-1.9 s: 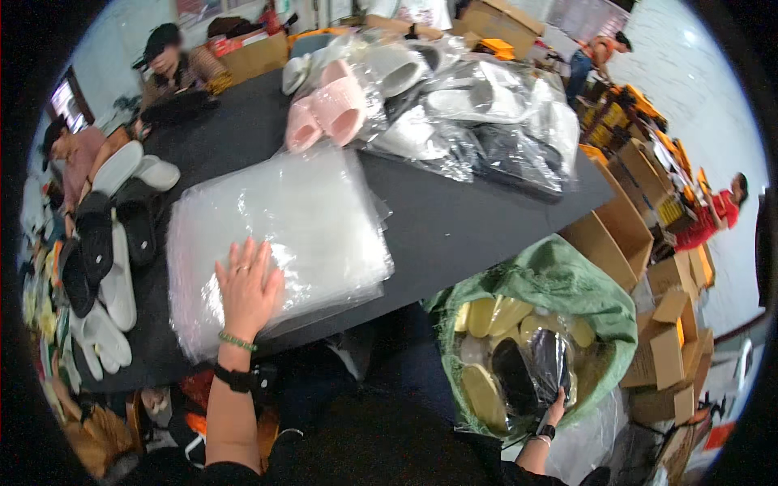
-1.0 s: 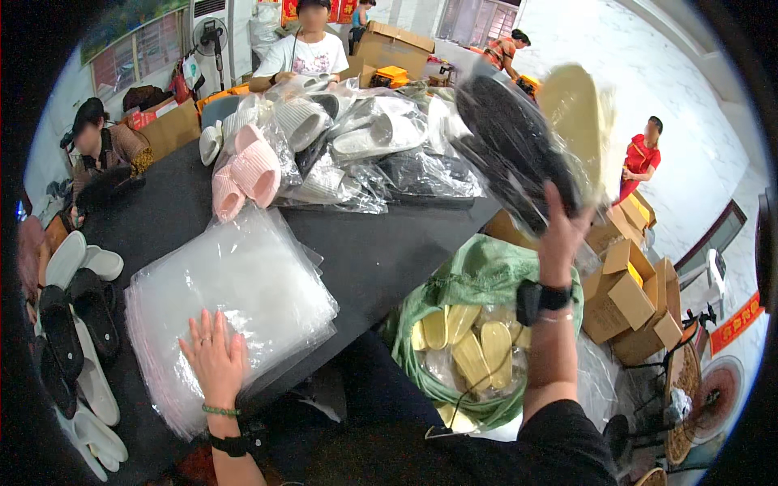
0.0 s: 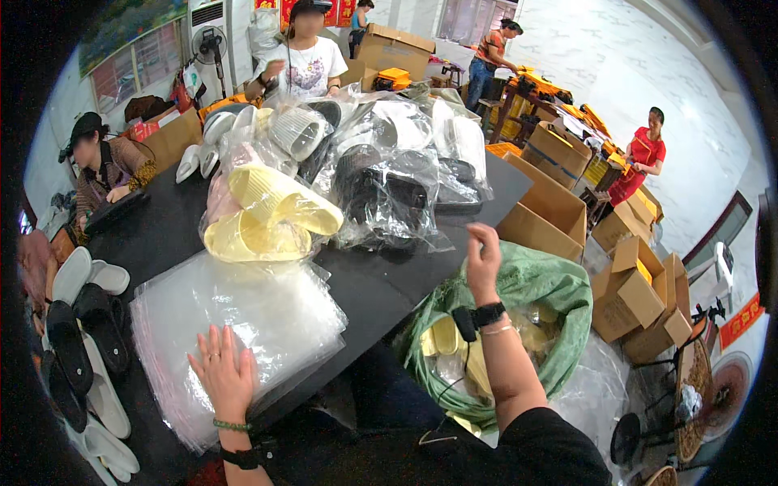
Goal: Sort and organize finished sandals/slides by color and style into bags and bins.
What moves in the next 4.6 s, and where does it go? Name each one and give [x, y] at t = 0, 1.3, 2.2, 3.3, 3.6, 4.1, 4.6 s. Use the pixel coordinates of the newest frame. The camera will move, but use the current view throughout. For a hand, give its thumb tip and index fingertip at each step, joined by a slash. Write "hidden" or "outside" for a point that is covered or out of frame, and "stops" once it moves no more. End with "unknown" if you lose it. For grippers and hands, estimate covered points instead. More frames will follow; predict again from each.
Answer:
bunch of bagged yellow slides: hidden [491, 368] [511, 302] [465, 310] [486, 316] [545, 197] [330, 139]
left hand: [243, 355]/[224, 329] [226, 348]/[215, 323] [226, 350]/[216, 325] [245, 353]/[226, 329] stops
right hand: [467, 243]/[465, 233] [479, 389]/[506, 379] [525, 328]/[520, 326] [463, 329]/[458, 335] [491, 341]/[485, 343] [550, 247]/[560, 223] [375, 188]/[359, 141]

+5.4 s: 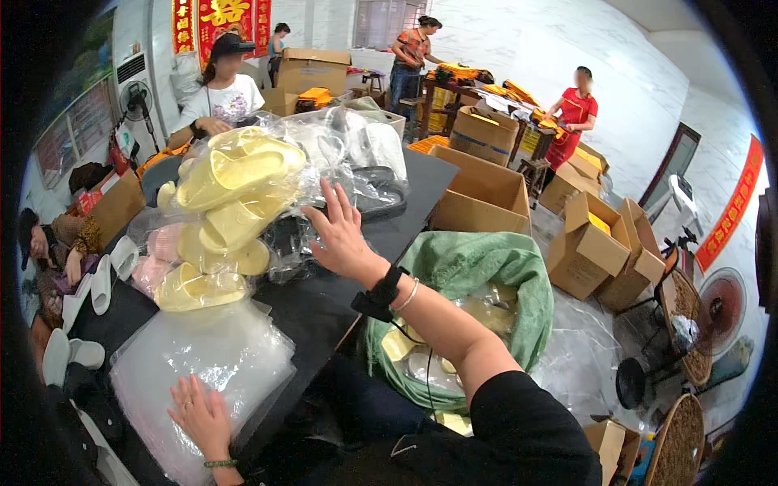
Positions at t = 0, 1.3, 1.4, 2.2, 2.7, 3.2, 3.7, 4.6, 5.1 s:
bagged white and yellow slides: hidden [483, 322] [478, 322] [477, 311] [451, 340] [499, 263] [400, 27] [264, 117] [299, 145]
left hand: [212, 397]/[191, 378] [192, 403]/[179, 382] [188, 407]/[175, 386] [188, 409]/[175, 388] [194, 400]/[181, 381] [213, 397]/[192, 378] [217, 396]/[194, 379] [221, 395]/[197, 377] [219, 398]/[195, 385]
right hand: [319, 245]/[306, 209] [486, 329]/[492, 325] [482, 319]/[483, 326] [469, 297]/[471, 305] [473, 356]/[471, 365] [524, 291]/[518, 291] [420, 72]/[424, 70] [319, 142]/[316, 129] [335, 133]/[343, 131]

